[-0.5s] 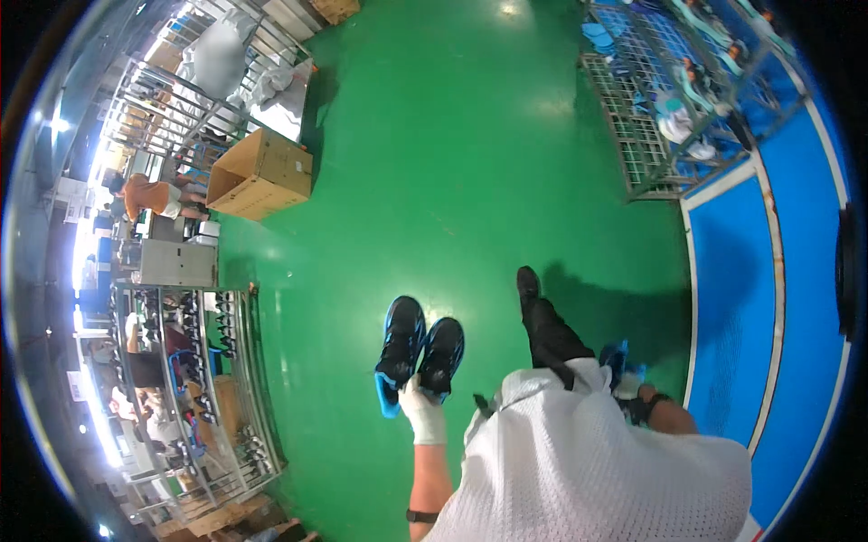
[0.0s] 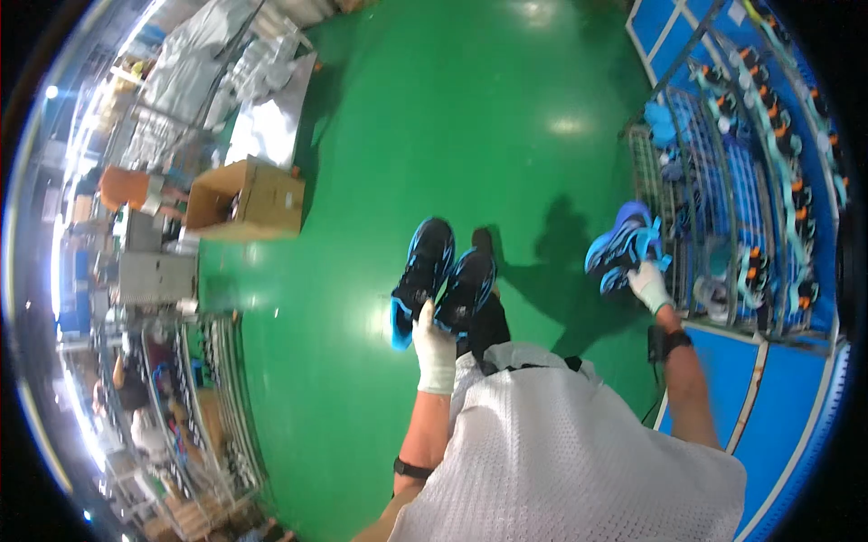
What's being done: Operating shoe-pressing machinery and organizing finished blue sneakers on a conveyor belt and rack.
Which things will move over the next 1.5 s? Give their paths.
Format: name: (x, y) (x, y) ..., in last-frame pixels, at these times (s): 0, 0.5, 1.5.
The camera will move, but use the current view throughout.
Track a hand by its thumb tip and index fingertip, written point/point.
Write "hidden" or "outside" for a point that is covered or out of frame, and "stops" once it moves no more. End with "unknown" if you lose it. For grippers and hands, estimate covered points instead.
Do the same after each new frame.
pair of black and blue sneakers: (443, 278) (432, 60) outside
pair of black and blue sneakers: (625, 248) (609, 130) (566, 12)
left hand: (438, 306)/(434, 295) (394, 67)/(410, 67) outside
right hand: (630, 276)/(637, 269) (531, 175)/(538, 177) (563, 11)/(564, 15)

